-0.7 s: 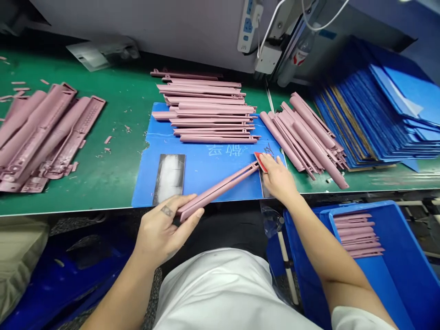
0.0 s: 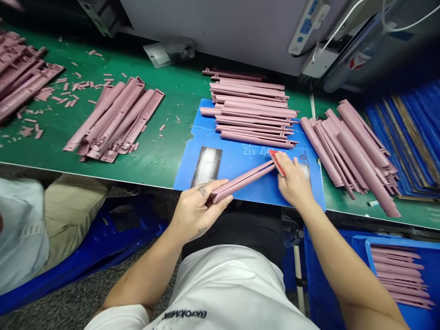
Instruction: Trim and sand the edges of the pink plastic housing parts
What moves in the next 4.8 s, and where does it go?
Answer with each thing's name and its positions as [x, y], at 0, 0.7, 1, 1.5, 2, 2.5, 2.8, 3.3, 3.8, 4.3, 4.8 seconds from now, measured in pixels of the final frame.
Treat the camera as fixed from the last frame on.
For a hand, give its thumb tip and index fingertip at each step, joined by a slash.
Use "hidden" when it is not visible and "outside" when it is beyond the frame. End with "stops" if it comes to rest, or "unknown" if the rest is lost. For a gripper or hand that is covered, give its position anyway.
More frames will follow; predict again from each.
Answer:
red and black sanding pad: [277, 163] [293, 165] [328, 175] [336, 179] [353, 191] [247, 208] [240, 212] [291, 164] [250, 178] [251, 173] [266, 164]
pink plastic housing: [243, 181] [241, 159] [258, 128] stops
pink plastic housing: hidden hidden [327, 146] [331, 151] [317, 134] [267, 180] [261, 181] [250, 179] [240, 179] [234, 182] [233, 183]
left hand: [228, 197]/[227, 181] [210, 173]/[213, 162] [230, 132]/[225, 121] [303, 127]/[310, 122] [288, 133]/[273, 119] [238, 197]/[241, 182] [233, 203]/[239, 189] [223, 194]/[226, 178] [223, 196]/[225, 181] [221, 202]/[220, 188] [224, 204]/[223, 191]
right hand: [270, 182]/[258, 160] [296, 175]/[290, 153] [324, 182]/[330, 163] [331, 186]/[339, 168] [345, 195]/[356, 179] [267, 201]/[261, 178] [264, 200]/[254, 177] [290, 177]/[280, 158] [259, 191]/[249, 164] [265, 188]/[252, 163] [268, 183]/[257, 159]

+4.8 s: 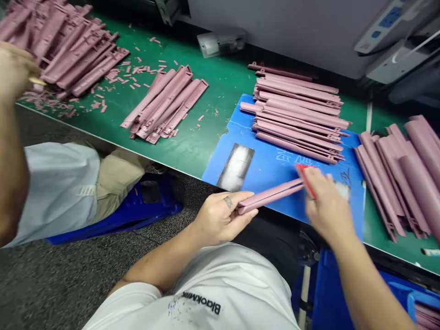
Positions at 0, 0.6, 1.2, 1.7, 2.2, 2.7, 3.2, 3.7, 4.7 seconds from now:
red and black sanding pad: [305, 180] [378, 195] [384, 222] [382, 224] [387, 224] [383, 229] [366, 222] [315, 223] [363, 208]
pink plastic housing: [274, 195] [276, 166] [319, 120] [311, 112] stops
pink plastic housing: hidden hidden [392, 193] [392, 193] [392, 198] [322, 204] [329, 224] [319, 227] [316, 220]
left hand: [255, 213]/[256, 199] [249, 171]/[253, 160] [343, 158]/[349, 146] [363, 147]/[368, 140] [372, 160]/[372, 159] [293, 203]/[292, 190] [306, 229]/[311, 217] [299, 232]/[313, 222] [298, 228]/[295, 211]
right hand: [301, 200]/[298, 172] [366, 201]/[372, 182] [379, 228]/[381, 215] [378, 227]/[378, 214] [384, 228]/[386, 217] [383, 239]/[396, 216] [346, 233]/[347, 205] [340, 235]/[343, 208] [340, 223]/[335, 194]

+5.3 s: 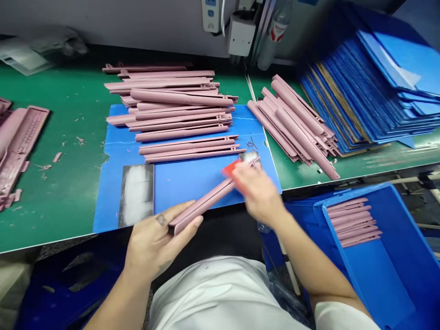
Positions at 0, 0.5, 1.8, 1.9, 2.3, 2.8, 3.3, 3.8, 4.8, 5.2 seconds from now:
red and black sanding pad: [235, 174] [277, 159] [311, 195] [310, 191] [192, 221] [252, 172] [237, 170] [199, 208] [253, 161] [253, 161]
pink plastic housing: [212, 197] [190, 138] [185, 131] [184, 130] [184, 130] [184, 130] [184, 130] [184, 130] hidden hidden
pink plastic housing: hidden hidden [257, 148] [225, 169] [225, 189] [215, 201] [206, 192] [213, 194] [199, 165] [194, 154]
small white and teal trimming knife: [327, 165] [327, 165] [327, 165] [327, 165] [327, 165] [327, 165] [327, 165] [327, 165] [343, 170] [352, 172]
left hand: [193, 219]/[192, 205] [160, 151]/[159, 141] [232, 148]/[233, 139] [198, 178]/[197, 162] [190, 224]/[192, 210] [187, 227]/[184, 212] [184, 216]/[183, 197] [188, 223]/[188, 206] unknown
right hand: [248, 191]/[233, 173] [278, 167]/[276, 148] [301, 197]/[302, 172] [299, 196]/[296, 172] [224, 217]/[203, 196] [254, 184]/[242, 164] [242, 185]/[231, 160] [229, 200]/[205, 182] [315, 165]/[316, 166] [350, 176]/[347, 182]

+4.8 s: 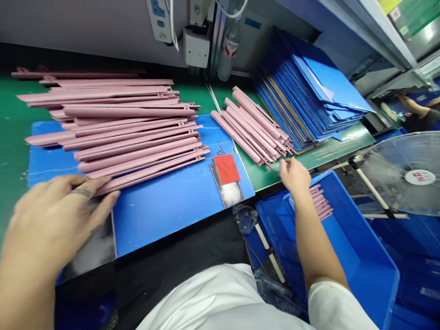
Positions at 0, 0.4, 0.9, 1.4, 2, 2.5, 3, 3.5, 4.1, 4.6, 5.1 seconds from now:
red and black sanding pad: [226, 169] [226, 169] [226, 169] [226, 169] [259, 162] [272, 171] [247, 175] [150, 246] [220, 185] [212, 183] [186, 184]
pink plastic housing: [169, 181] [162, 170] stops
pink plastic housing: hidden hidden hidden hidden [238, 134] [242, 142] [183, 197] [182, 214] [182, 236] [159, 220] [156, 227]
right hand: [280, 165]/[281, 166] [305, 170]/[304, 176] unknown

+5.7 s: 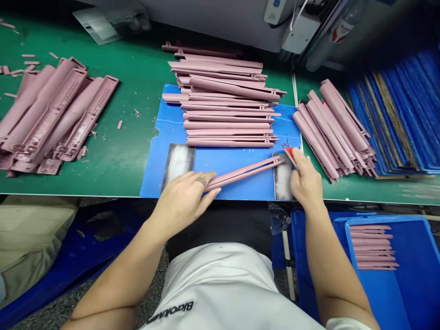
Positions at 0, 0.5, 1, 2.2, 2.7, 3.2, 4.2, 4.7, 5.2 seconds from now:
red and black sanding pad: [291, 157] [312, 169] [318, 170] [308, 180] [309, 178] [256, 177] [310, 161] [310, 159] [328, 197]
pink plastic housing: [242, 173] [241, 123] hidden [232, 132] [232, 132] [232, 132] hidden hidden hidden
pink plastic housing: hidden [319, 147] [321, 153] [277, 198] [266, 184] [252, 188] [254, 106] hidden hidden
pink plastic housing: hidden hidden hidden hidden hidden hidden [322, 141] [322, 146] [304, 158]
left hand: [218, 192]/[217, 182] [216, 130]/[218, 113] [300, 126]/[300, 128] [259, 210]/[256, 197] [237, 187]/[239, 176] [243, 201]/[243, 184] [228, 110]/[220, 94] [318, 123]/[319, 119] unknown
right hand: [298, 170]/[293, 148] [312, 179]/[315, 156] [317, 181]/[323, 157] [300, 199]/[297, 174] [312, 191]/[310, 165] [271, 197]/[254, 174] [313, 174]/[313, 151] [311, 175]/[314, 152] [327, 200]/[318, 180]

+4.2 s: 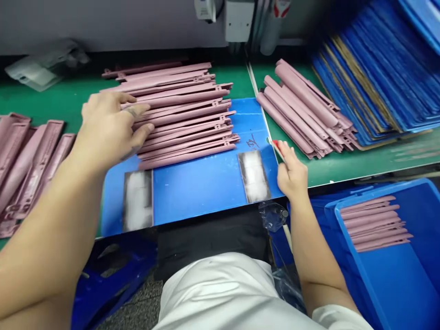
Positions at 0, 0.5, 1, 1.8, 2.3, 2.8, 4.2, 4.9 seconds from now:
red and black sanding pad: [278, 149] [277, 148] [295, 187] [218, 182] [252, 155] [242, 154] [275, 147] [282, 146]
pink plastic housing: [283, 125] [289, 129] [267, 149] [210, 200] [204, 180] [207, 188] [173, 98] [168, 105]
pink plastic housing: hidden hidden hidden hidden [284, 122] [284, 122] [284, 122] [292, 129]
left hand: [161, 123]/[154, 106] [279, 105]/[280, 100] unknown
right hand: [284, 162]/[277, 139] [283, 164]/[278, 139] [296, 191]/[279, 172] [245, 195]/[222, 172] [265, 172]/[250, 147] [246, 181]/[225, 155] [281, 160]/[274, 137] [288, 162]/[282, 137]

